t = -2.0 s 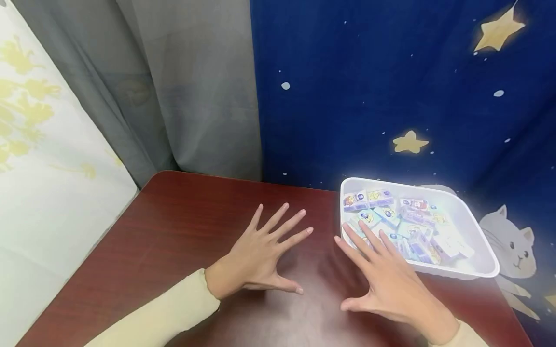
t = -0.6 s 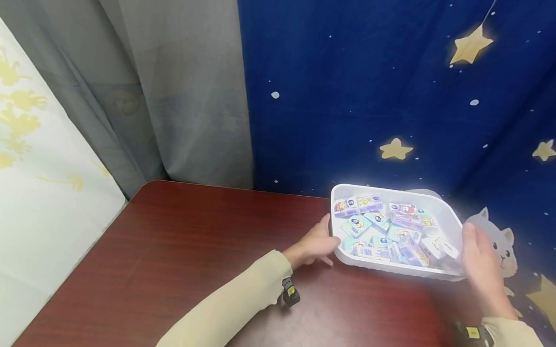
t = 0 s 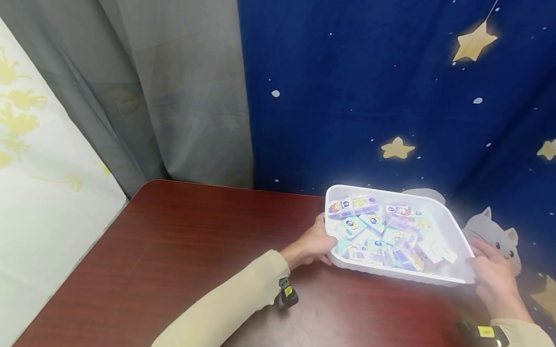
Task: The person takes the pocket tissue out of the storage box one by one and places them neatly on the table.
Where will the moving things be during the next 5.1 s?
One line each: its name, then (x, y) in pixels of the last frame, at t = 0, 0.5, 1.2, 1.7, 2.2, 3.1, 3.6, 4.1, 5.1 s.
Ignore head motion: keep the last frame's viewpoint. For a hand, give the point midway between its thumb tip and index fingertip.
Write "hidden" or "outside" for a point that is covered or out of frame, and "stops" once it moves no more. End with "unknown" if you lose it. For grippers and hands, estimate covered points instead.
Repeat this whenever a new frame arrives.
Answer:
white plastic storage box: (398, 234) (374, 245) (327, 264) (305, 280) stops
blue tissue pack with yellow cartoon: (422, 220) (422, 220) (422, 220) (422, 220) (422, 220) (422, 220) (352, 251) (347, 256) (368, 227)
left hand: (327, 230) (299, 241) (246, 260) (222, 274) (219, 276) (236, 234) (240, 237) stops

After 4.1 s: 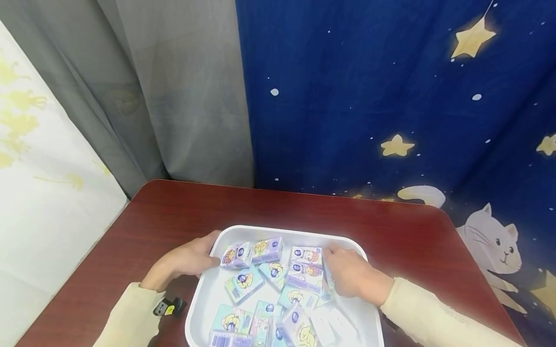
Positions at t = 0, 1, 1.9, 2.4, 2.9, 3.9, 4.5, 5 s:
blue tissue pack with yellow cartoon: (328, 276) (350, 242) (366, 229) stops
blue tissue pack with yellow and navy cartoon: (298, 299) (298, 299) (298, 299) (298, 299) (298, 299) (298, 299) (298, 299) (289, 291)
right hand: (327, 266) (347, 246) (363, 232) (364, 232) (365, 230) (311, 278) (293, 300) (297, 307)

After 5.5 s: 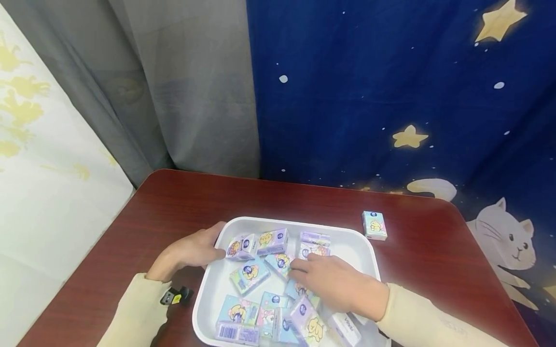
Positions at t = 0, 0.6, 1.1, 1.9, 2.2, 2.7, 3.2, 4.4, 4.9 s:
blue tissue pack with yellow and navy cartoon: (299, 289) (307, 287) (312, 271) (346, 243) (360, 233) (386, 224) (397, 224) stops
right hand: (297, 284) (302, 276) (311, 264) (345, 240) (360, 232) (386, 225) (397, 226) stops

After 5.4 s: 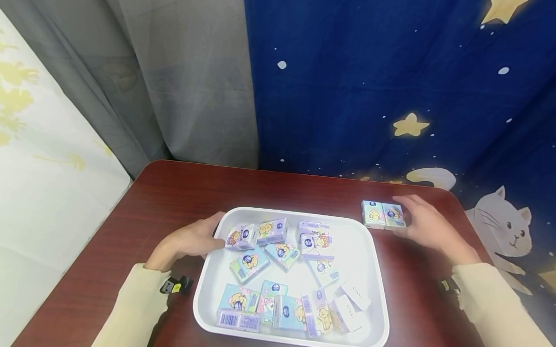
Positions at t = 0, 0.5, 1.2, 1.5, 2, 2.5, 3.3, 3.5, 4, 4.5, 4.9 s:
blue tissue pack with yellow cartoon: (293, 313) (293, 313) (293, 313) (293, 313) (290, 317) (290, 319) (289, 316) (287, 310) (287, 290) (307, 257) (321, 238)
right hand: (388, 215) (356, 226) (303, 273) (282, 298) (276, 316) (274, 316) (280, 311) (278, 306) (281, 286) (300, 249) (317, 228)

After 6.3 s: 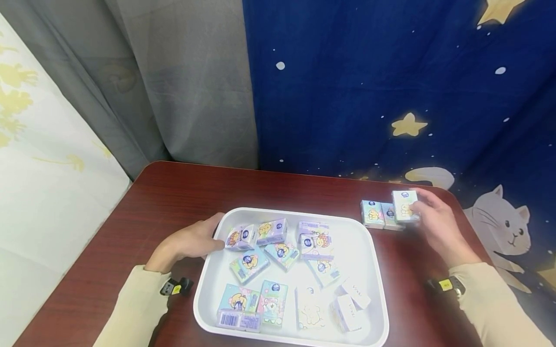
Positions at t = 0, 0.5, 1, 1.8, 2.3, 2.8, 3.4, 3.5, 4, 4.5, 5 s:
blue tissue pack with yellow cartoon: (406, 206) (416, 212) (413, 217) stops
right hand: (405, 197) (423, 205) (421, 209) (421, 212) (420, 213) (406, 197) (342, 217) (333, 221) (301, 245) (274, 284) (269, 297)

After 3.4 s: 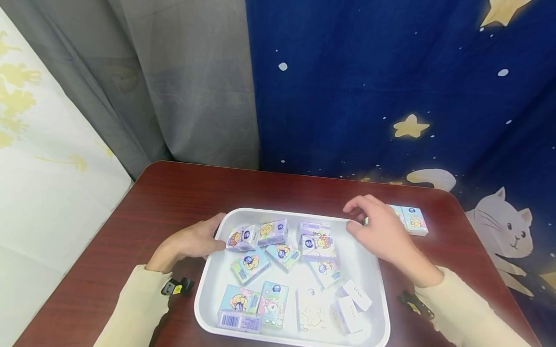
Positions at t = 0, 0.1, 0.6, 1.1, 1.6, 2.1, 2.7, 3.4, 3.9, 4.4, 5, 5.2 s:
blue tissue pack with white and pink cartoon: (274, 305) (274, 305) (274, 305) (274, 305) (270, 304) (271, 305) (275, 308) (291, 269) (315, 254) (348, 240) (384, 222) (396, 217)
right hand: (343, 218) (335, 222) (303, 245) (274, 285) (269, 298) (266, 297) (277, 308) (286, 273) (310, 249) (342, 234) (383, 219) (396, 213)

